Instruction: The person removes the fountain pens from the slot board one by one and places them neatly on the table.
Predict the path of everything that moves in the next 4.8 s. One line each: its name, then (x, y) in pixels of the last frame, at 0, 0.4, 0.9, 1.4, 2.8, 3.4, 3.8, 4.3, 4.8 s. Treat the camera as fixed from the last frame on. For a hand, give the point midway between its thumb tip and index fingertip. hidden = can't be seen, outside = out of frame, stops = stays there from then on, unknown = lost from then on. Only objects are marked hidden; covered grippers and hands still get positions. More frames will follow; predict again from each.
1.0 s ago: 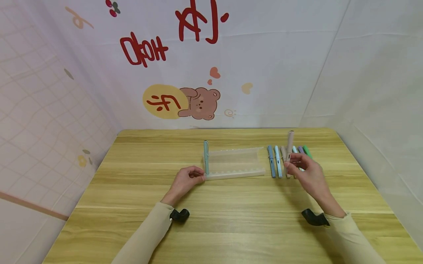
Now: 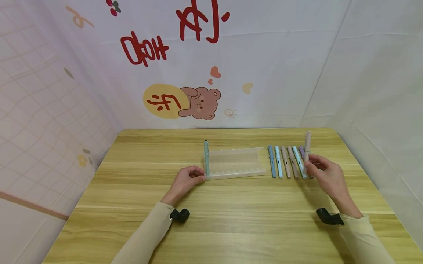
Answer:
beige fountain pen: (307, 152) (314, 152) (322, 153) (325, 154) (320, 160) stops
right hand: (309, 160) (317, 160) (325, 160) (328, 161) (326, 165) (325, 165) (325, 165) (328, 165) (328, 162)

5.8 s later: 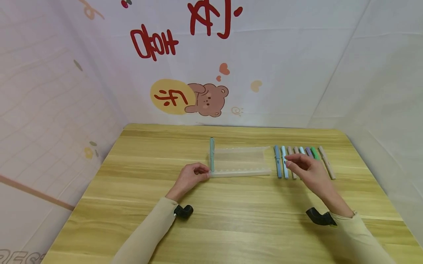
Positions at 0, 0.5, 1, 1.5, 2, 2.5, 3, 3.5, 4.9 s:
teal fountain pen: (212, 155) (212, 155) (212, 155) (212, 155) (212, 155) (212, 155) (213, 153) (215, 151) (260, 148)
right hand: (288, 162) (256, 168) (235, 167) (222, 162) (214, 161) (211, 163) (212, 159) (214, 158) (262, 156)

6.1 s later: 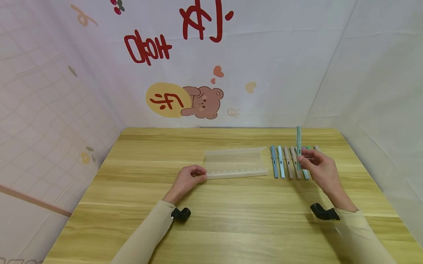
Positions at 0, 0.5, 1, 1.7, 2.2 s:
teal fountain pen: (299, 148) (317, 149) (327, 151) (332, 161) (331, 162)
right hand: (302, 156) (320, 155) (332, 157) (337, 165) (335, 166)

